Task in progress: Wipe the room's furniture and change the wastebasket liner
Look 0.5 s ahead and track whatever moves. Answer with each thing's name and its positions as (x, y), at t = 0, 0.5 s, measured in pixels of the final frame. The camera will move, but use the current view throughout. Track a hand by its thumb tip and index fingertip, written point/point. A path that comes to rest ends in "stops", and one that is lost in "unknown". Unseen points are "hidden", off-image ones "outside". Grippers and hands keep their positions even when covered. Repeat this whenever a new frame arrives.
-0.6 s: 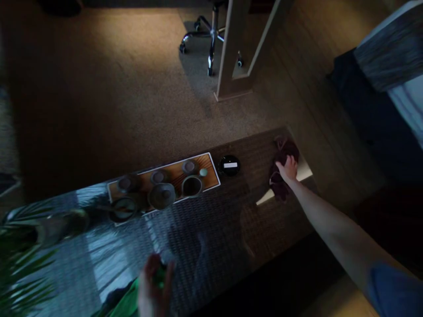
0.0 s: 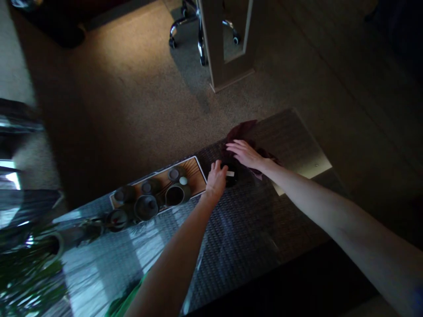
dark maroon cloth: (247, 150) (244, 203)
right hand: (234, 156)/(225, 150) (244, 224)/(235, 220)

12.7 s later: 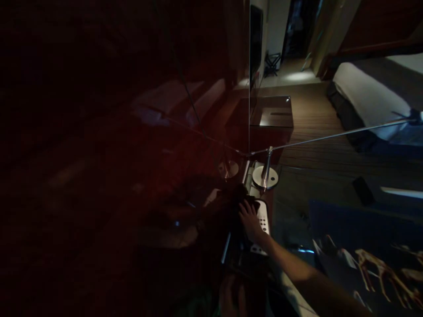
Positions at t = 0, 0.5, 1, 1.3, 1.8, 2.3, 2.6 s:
dark maroon cloth: (246, 205) (258, 201) (256, 194) (250, 178) (252, 189) (254, 202) (288, 210)
black telephone with silver keypad: (254, 231) (253, 228) (252, 226) (254, 223) (278, 230) (262, 234) (253, 222)
right hand: (241, 218)/(234, 212) (261, 205)/(258, 197) (258, 191)/(252, 182) (252, 186)/(246, 182) unknown

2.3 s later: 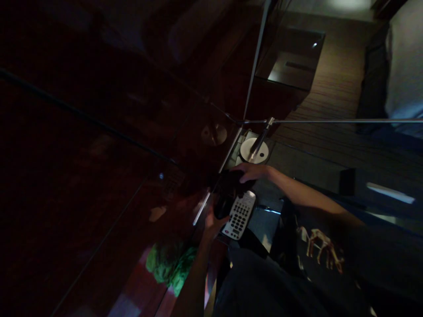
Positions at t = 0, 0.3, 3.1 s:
dark maroon cloth: (235, 180) (268, 192) hidden
black telephone with silver keypad: (235, 212) (229, 201) hidden
left hand: (229, 217)/(215, 202) (223, 204)/(213, 194) unknown
right hand: (234, 196)/(231, 190) (267, 220)/(263, 208) outside

